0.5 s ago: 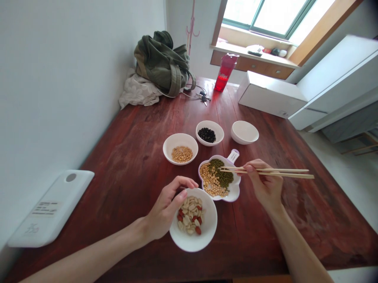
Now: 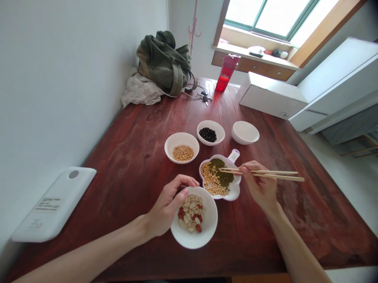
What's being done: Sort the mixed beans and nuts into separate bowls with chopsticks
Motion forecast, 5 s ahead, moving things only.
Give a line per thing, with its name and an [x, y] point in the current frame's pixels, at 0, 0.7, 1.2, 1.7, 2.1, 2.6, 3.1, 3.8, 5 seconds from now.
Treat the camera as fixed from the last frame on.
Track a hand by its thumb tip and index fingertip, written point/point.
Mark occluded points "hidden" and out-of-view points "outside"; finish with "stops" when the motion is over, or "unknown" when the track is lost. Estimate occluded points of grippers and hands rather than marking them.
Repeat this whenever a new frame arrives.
pair of wooden chopsticks: [261, 174] [260, 178] [253, 190] [259, 191] [270, 202] [270, 167] [264, 176] [269, 191] [265, 174]
right hand: [241, 168]/[238, 173] [241, 172]/[238, 174] [234, 180]/[231, 182] [239, 179]/[236, 181] [260, 201]/[250, 203] [253, 162]/[250, 165] [243, 169]/[240, 175] [256, 189]/[249, 191] [246, 169]/[243, 173]

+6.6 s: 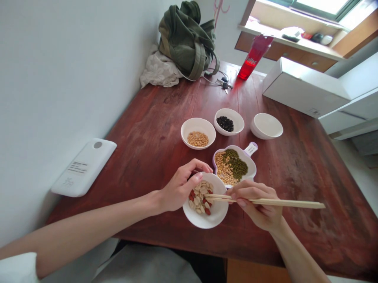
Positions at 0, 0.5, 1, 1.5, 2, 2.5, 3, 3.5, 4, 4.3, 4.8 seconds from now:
pair of wooden chopsticks: [263, 201] [263, 215] [264, 218] [267, 223] [269, 228] [272, 230] [273, 226] [316, 174] [269, 207] [265, 210] [265, 213]
right hand: [236, 199]/[232, 202] [231, 209]/[227, 213] [230, 211]/[227, 215] [231, 213]/[227, 216] [232, 216]/[229, 217] [231, 216]/[229, 218] [235, 217]/[233, 222] [286, 165]/[283, 170] [237, 205]/[234, 210] [233, 208]/[230, 211] [232, 209]/[230, 213]

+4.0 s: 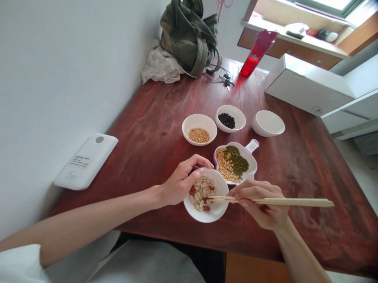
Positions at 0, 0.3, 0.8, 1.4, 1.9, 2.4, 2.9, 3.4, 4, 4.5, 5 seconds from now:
pair of wooden chopsticks: [269, 201] [266, 204] [265, 207] [303, 184] [289, 168] [278, 173] [278, 173] [275, 173] [269, 178] [266, 178] [295, 171]
right hand: [238, 199]/[235, 204] [233, 202]/[230, 206] [232, 204]/[230, 208] [294, 181]/[291, 181] [263, 158]/[261, 163] [255, 162]/[255, 164] [256, 162]/[254, 163] [253, 163]/[251, 163] [250, 164]/[248, 165] [248, 165]/[246, 166] [269, 159]/[265, 162]

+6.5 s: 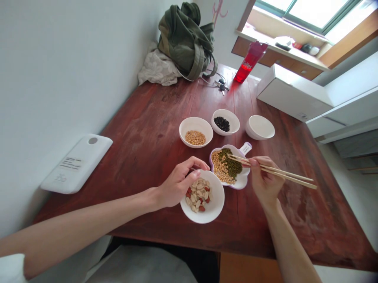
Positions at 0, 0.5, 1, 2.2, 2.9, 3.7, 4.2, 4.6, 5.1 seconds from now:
pair of wooden chopsticks: [270, 171] [283, 173] [275, 181] [273, 168] [267, 171] [283, 172] [281, 169] [273, 168] [270, 169]
right hand: [251, 161]/[248, 164] [260, 161]/[256, 163] [270, 180]/[262, 182] [255, 159]/[251, 163] [247, 162]/[246, 164] [274, 170]/[267, 171] [267, 163]/[263, 166] [254, 159]/[250, 164] [251, 161]/[248, 165]

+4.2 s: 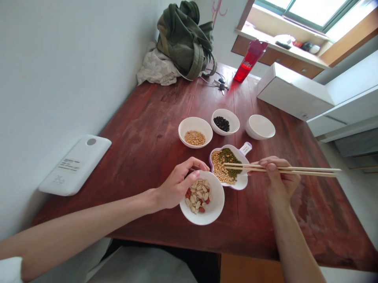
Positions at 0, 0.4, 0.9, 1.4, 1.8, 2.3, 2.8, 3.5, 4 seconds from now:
pair of wooden chopsticks: [281, 169] [273, 168] [271, 169] [268, 173] [269, 172] [269, 171] [267, 173] [274, 172] [267, 176]
right hand: [268, 163]/[263, 166] [254, 159]/[250, 164] [251, 161]/[248, 165] [247, 165]/[245, 166] [248, 165]/[245, 166] [249, 162]/[247, 165] [247, 164]/[244, 166] [253, 163]/[250, 167] [246, 167]/[242, 168]

